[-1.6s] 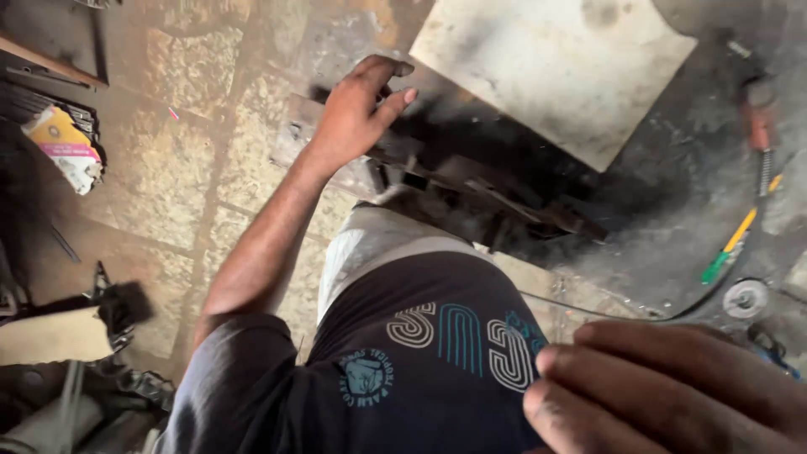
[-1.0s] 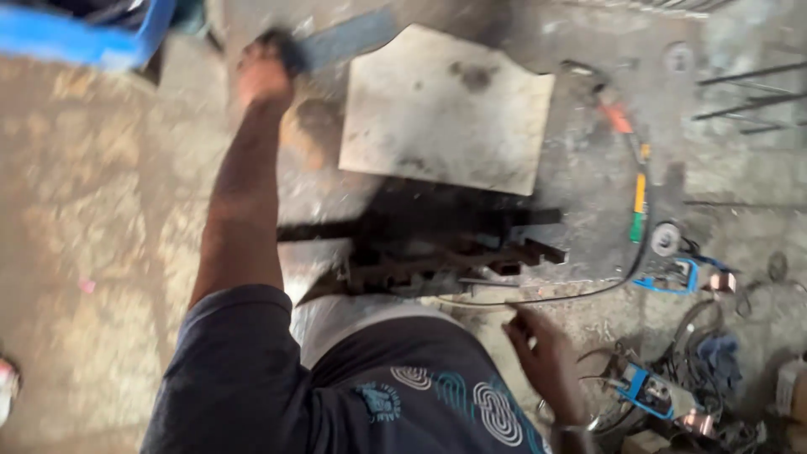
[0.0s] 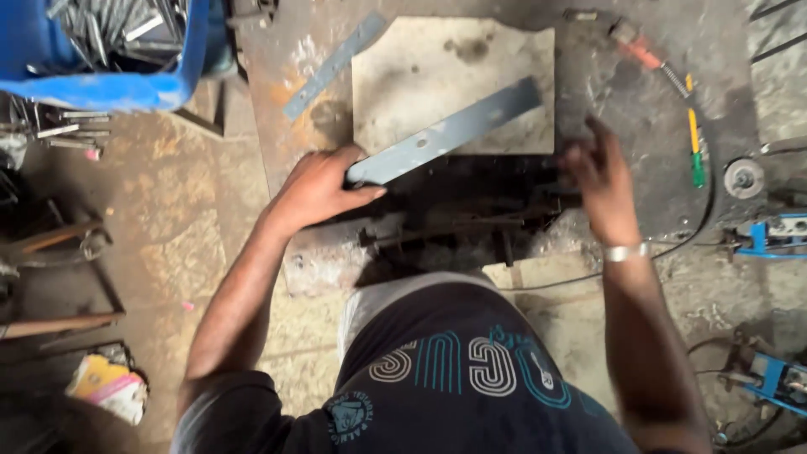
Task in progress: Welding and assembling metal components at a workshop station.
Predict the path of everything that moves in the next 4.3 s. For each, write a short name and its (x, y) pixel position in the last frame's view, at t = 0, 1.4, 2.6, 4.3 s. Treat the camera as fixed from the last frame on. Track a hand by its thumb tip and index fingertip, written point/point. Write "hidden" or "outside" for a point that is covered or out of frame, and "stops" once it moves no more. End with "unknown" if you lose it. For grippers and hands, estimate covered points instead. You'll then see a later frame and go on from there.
blue-grey flat metal bar with holes: (444, 132) (460, 199) (463, 207) (457, 206)
left hand: (377, 193)/(359, 164) (407, 208)/(402, 211) (406, 213)/(410, 212) (434, 199)/(441, 198)
right hand: (571, 152)/(586, 121) (513, 189)/(517, 183) (523, 191)/(521, 192) (452, 253)/(471, 238)

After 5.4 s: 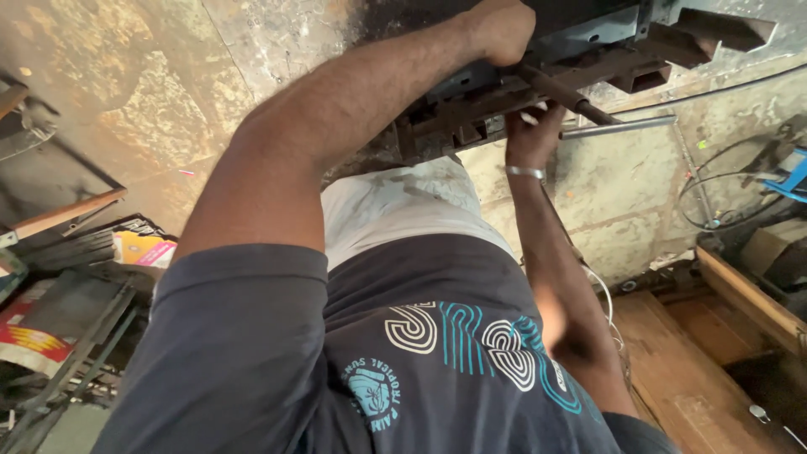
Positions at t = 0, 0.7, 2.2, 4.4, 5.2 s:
T-handle clamp screw: (610, 124) (610, 124) (593, 117) (613, 112) (613, 112)
left hand: (508, 47)/(508, 49) (508, 47)/(511, 47) (507, 51)/(508, 48) outside (353, 14)/outside
right hand: (511, 104)/(550, 84) (648, 158)/(681, 117) (584, 98)/(642, 45) (590, 225)/(598, 204) (601, 160)/(601, 148)

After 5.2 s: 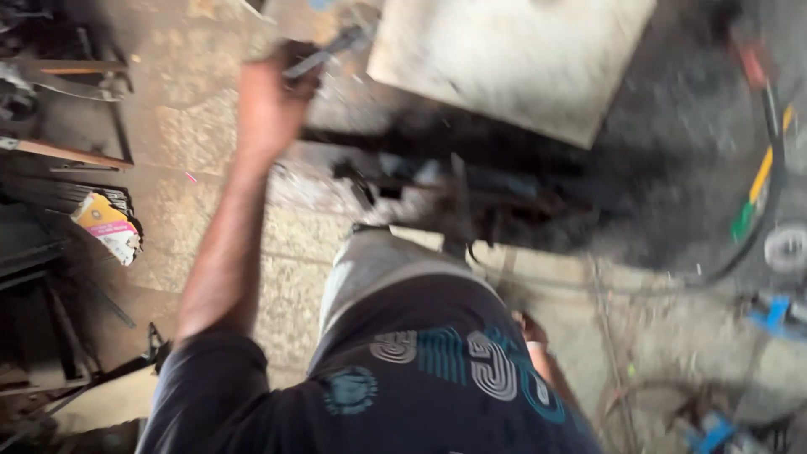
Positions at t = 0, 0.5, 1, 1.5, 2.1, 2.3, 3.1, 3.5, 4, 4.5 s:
short steel rod: (315, 59) (583, 232) (552, 210) (548, 207) (547, 210) (548, 208) (543, 208) (540, 208) (534, 209) (525, 206)
short steel rod: (343, 40) hidden hidden hidden hidden hidden hidden hidden hidden (418, 104)
small flat metal piece: hidden (586, 241) (586, 241) (581, 231) (585, 263) (583, 261) (573, 274) (576, 272) (568, 262) (573, 223)
left hand: (315, 70)/(316, 50) (589, 242)/(578, 220) (559, 216)/(550, 196) (551, 218)/(541, 195) (552, 223)/(545, 195) (551, 225)/(545, 195) (546, 223)/(541, 195) (544, 225)/(540, 194) (542, 226)/(538, 200) (532, 232)/(529, 193)
right hand: (509, 312)/(513, 304) (561, 303)/(563, 296) (569, 253)/(576, 245) (555, 218)/(562, 222) (565, 225)/(588, 219) (562, 225)/(585, 218) (578, 229)/(567, 225) (577, 222)/(568, 221) (566, 220)/(562, 221) (672, 214)/(709, 202)

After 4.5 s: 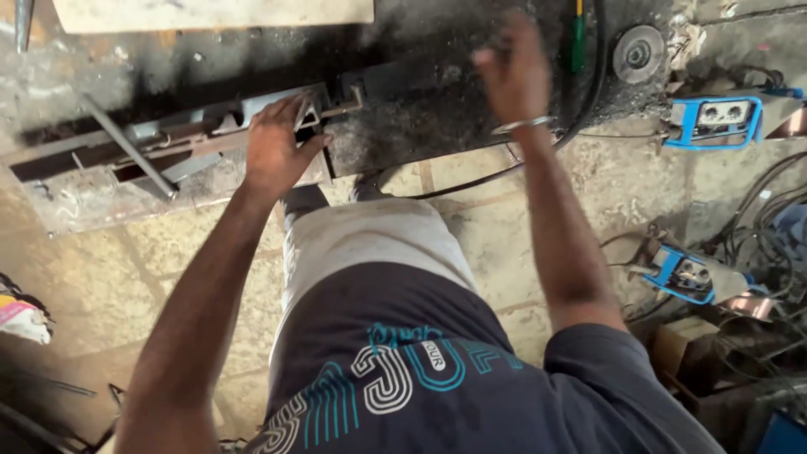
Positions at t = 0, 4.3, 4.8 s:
right hand: (474, 54)/(507, 22) (371, 192)/(375, 192) (366, 189)/(376, 197)

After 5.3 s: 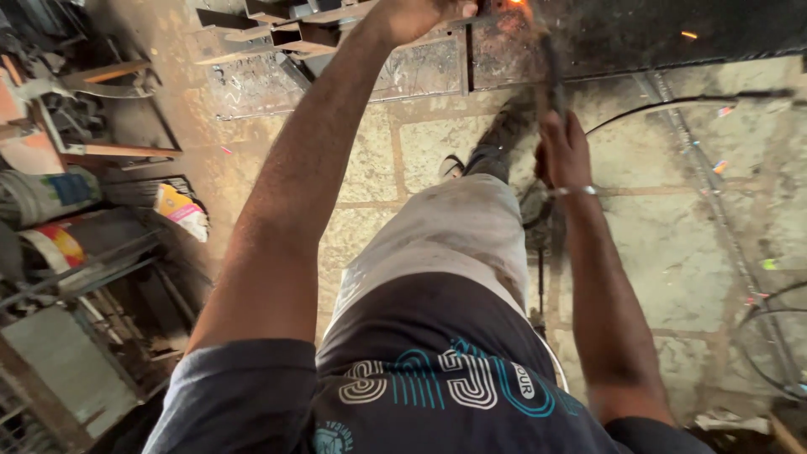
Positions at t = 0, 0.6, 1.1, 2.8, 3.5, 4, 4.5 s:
welding torch with orange handle: (552, 107) (678, 10) outside outside hidden hidden (446, 198)
right hand: (552, 114)/(547, 115) (674, 24)/(679, 37) outside outside unknown

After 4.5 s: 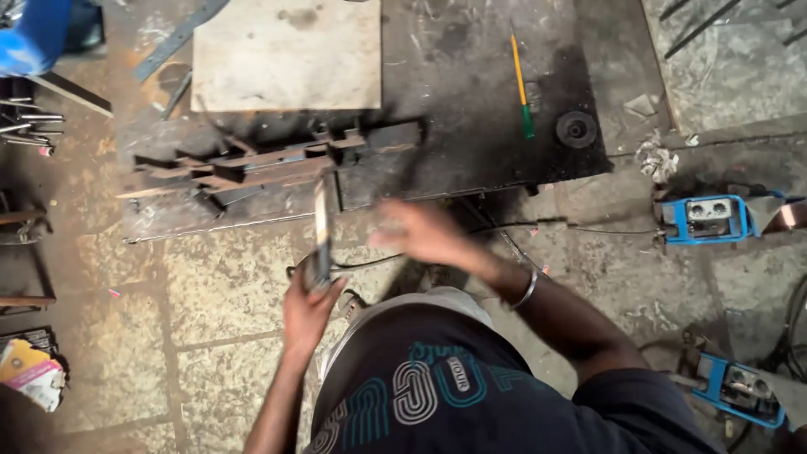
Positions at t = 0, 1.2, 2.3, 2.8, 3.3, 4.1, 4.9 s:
welding torch with orange handle: (322, 259) (257, 349) (252, 388) (253, 389) (252, 381) (250, 389) (211, 341)
yellow screwdriver with green handle: (520, 78) (392, 165) (266, 319) (274, 313) (264, 309) (258, 322) (239, 244)
left hand: (345, 283)/(308, 250) (223, 330)/(258, 332) (222, 369)/(258, 366) (225, 366)/(261, 369) (221, 367)/(256, 363) (218, 373)/(249, 369) (174, 337)/(210, 330)
right hand: (378, 233)/(379, 205) (386, 200)/(375, 200) (259, 341)/(230, 343) (267, 333)/(234, 339) (264, 326)/(252, 316) (238, 350)/(215, 342) (234, 260)/(221, 249)

